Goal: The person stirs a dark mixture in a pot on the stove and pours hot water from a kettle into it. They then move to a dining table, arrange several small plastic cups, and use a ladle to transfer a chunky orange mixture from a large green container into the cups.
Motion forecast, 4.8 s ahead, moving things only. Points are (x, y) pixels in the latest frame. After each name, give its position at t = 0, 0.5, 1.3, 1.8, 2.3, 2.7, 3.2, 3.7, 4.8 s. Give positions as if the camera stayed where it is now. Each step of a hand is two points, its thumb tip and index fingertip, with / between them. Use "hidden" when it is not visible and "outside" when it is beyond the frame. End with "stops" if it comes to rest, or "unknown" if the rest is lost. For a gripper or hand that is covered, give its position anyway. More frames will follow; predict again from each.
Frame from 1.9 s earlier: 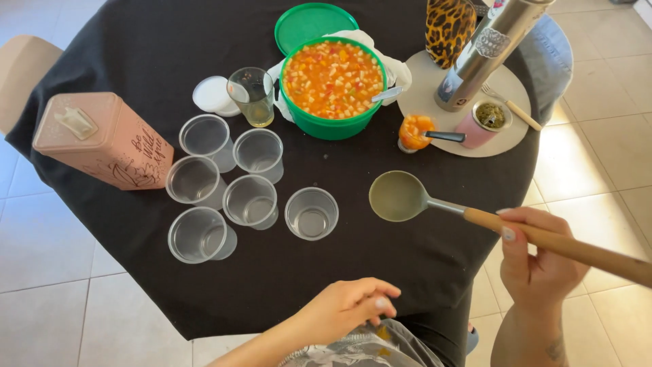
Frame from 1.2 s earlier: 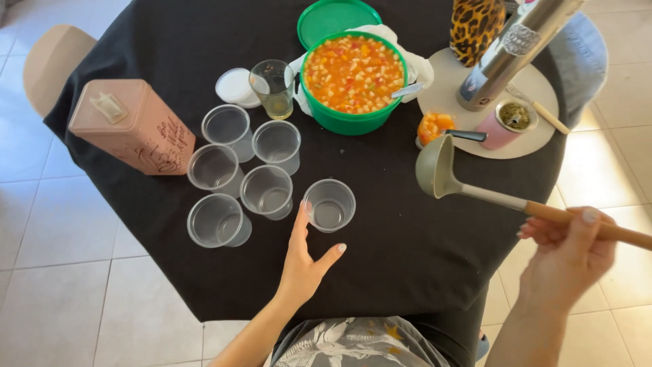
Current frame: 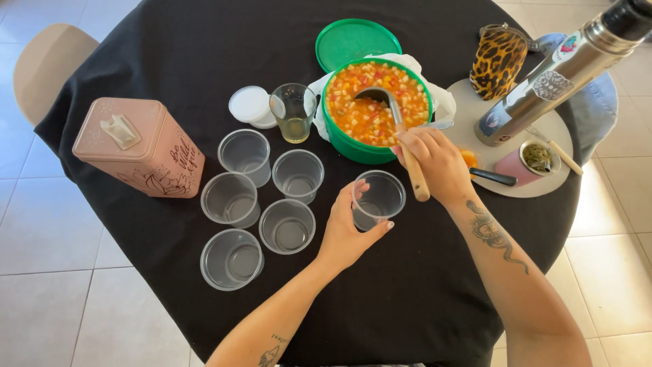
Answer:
ladle with wooden handle: (401, 135) (401, 122) (410, 141) (415, 157) (432, 185) (426, 169) (453, 127) (435, 130) (463, 101)
clear plastic cup: (377, 200) (367, 197) (368, 211) (367, 239) (369, 250) stops
large green container of orange mixture: (376, 109) (376, 109) (375, 112) (381, 126) (391, 151) stops
white plastic bag: (383, 100) (383, 100) (382, 103) (388, 115) (393, 136) (386, 137) stops
left hand: (391, 224)/(364, 184) (383, 220)/(355, 179) (386, 238)/(358, 193) (381, 265)/(356, 215) (382, 277)/(360, 224) (383, 281)/(362, 226) (383, 285)/(364, 228) (382, 283)/(362, 228) (381, 283)/(360, 222)
right hand: (395, 145)/(399, 136) (391, 128)/(403, 113) (394, 143)/(391, 157) (399, 162)/(396, 174) (416, 192)/(413, 207) (421, 176)/(425, 164) (464, 109)/(465, 127) (432, 131)/(437, 135) (465, 84)/(469, 99)

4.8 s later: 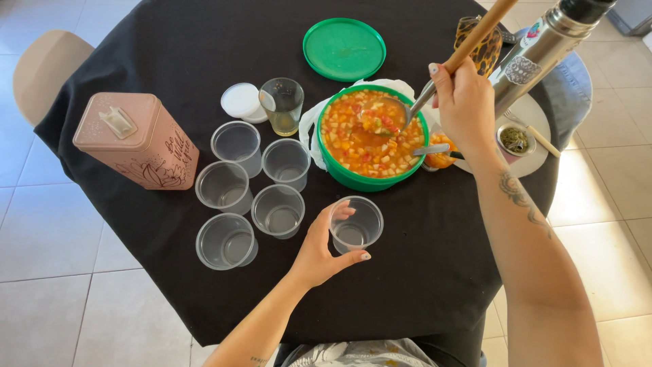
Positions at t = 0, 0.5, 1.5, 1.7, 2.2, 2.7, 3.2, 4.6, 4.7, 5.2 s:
ladle with wooden handle: (436, 82) (434, 86) (453, 73) (452, 74) (427, 84) (452, 75) (479, 35) (462, 35) (454, 37) (411, 70)
clear plastic cup: (354, 225) (352, 221) (358, 223) (358, 224) (357, 224) (363, 220) (373, 112) (369, 100) stops
left hand: (367, 254)/(346, 200) (363, 250)/(343, 200) (367, 251)/(350, 201) (368, 251)/(350, 201) (371, 254)/(348, 201) (373, 249)/(353, 194) (400, 135)/(354, 94) (378, 122)/(352, 79) (379, 120)/(352, 78) (387, 112)/(355, 78)
right hand: (436, 66)/(441, 80) (435, 71)/(442, 82) (457, 51)/(458, 69) (456, 53)/(456, 65) (423, 78)/(426, 80) (456, 56)/(457, 72) (494, 4)/(492, 23) (467, 12)/(469, 26) (457, 17)/(460, 27) (418, 65)/(415, 56)

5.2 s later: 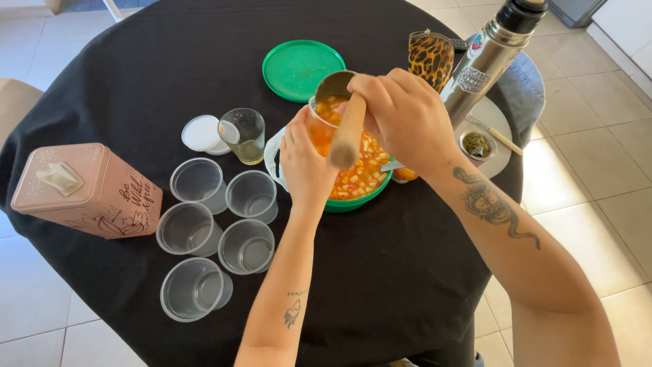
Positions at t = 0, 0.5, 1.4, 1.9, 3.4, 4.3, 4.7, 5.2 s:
ladle with wooden handle: (357, 102) (374, 147) (391, 128) (386, 139) (420, 87) (425, 44) (392, 69) (374, 137)
clear plastic cup: (326, 124) (328, 122) (316, 121) (319, 129) (309, 123) (334, 131) stops
left hand: (345, 139)/(308, 109) (353, 137)/(307, 108) (344, 138)/(299, 105) (339, 138)/(307, 107) (331, 139)/(289, 102) (350, 149)/(317, 107) (353, 145)/(317, 107) (358, 145)/(316, 106)
right hand: (363, 96)/(358, 88) (366, 140)/(357, 125) (386, 124)/(382, 120) (377, 143)/(377, 140) (418, 72)/(422, 83) (434, 9)/(437, 31) (389, 58)/(397, 65) (358, 128)/(362, 108)

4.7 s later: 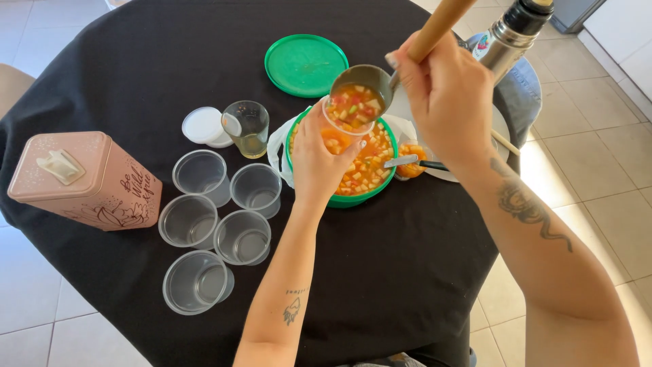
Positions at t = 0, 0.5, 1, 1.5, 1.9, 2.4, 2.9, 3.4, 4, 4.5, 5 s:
ladle with wooden handle: (405, 63) (387, 131) (419, 100) (398, 131) (368, 149) (407, 95) (415, 92) (423, 90) (443, 67) (447, 56) (455, 48)
clear plastic cup: (344, 121) (342, 122) (334, 118) (310, 108) (305, 108) (304, 109) (308, 108) (307, 109) (308, 111) stops
left hand: (359, 140)/(325, 101) (364, 140)/(323, 99) (359, 133)/(315, 95) (334, 123)/(285, 93) (329, 123)/(280, 93) (330, 123)/(279, 92) (333, 126)/(282, 93) (333, 126)/(282, 92) (332, 129)/(289, 96) stops
right hand: (404, 52)/(411, 60) (371, 122)/(375, 102) (420, 110)/(423, 113) (393, 130)/(398, 122) (372, 149)/(363, 139) (398, 90)/(399, 99) (408, 85)/(412, 95) (413, 84)/(416, 96) (446, 45)/(445, 60) (452, 27)/(451, 48) (463, 23)/(458, 39)

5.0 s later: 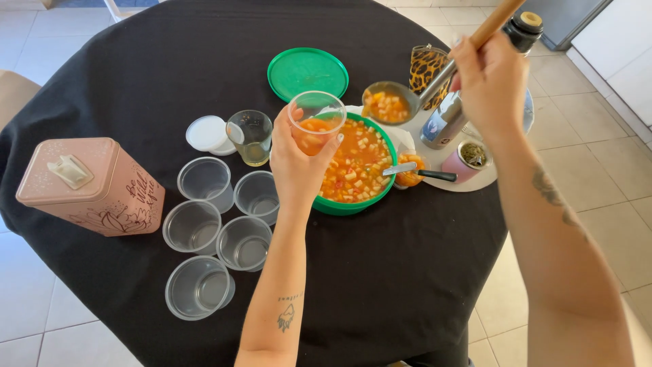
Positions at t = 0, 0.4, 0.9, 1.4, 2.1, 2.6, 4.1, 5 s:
ladle with wooden handle: (453, 63) (464, 29) (410, 69) (384, 141) (470, 78) (400, 189) (388, 162) (399, 121)
clear plastic cup: (316, 121) (342, 130) (347, 131) (344, 131) (339, 126) (325, 121) (318, 120) (315, 117)
left hand: (338, 138)/(297, 105) (358, 148)/(325, 110) (364, 150)/(329, 111) (365, 147)/(328, 111) (361, 142)/(318, 105) (348, 136)/(303, 103) (344, 134)/(295, 101) (339, 132)/(290, 99)
right hand: (461, 40)/(456, 55) outside/(468, 20) (402, 61)/(411, 71) (369, 137)/(379, 126) (462, 70)/(463, 72) (388, 182)/(393, 171) (383, 160)/(378, 150) (388, 124)/(389, 124)

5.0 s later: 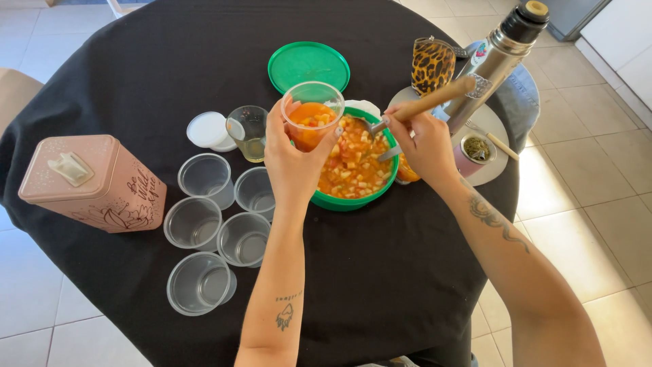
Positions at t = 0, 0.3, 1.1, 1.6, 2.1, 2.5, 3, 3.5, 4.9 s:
ladle with wooden handle: (397, 117) (391, 150) (398, 120) (412, 108) (417, 106) (408, 114) (391, 124) (382, 168) (440, 62)
right hand: (387, 120)/(387, 120) (385, 149)/(385, 144) (390, 121)/(392, 121) (404, 109)/(407, 114) (405, 107)/(408, 114) (400, 115)/(404, 117) (391, 126)/(391, 122) (378, 167)/(372, 154) (443, 36)/(442, 52)

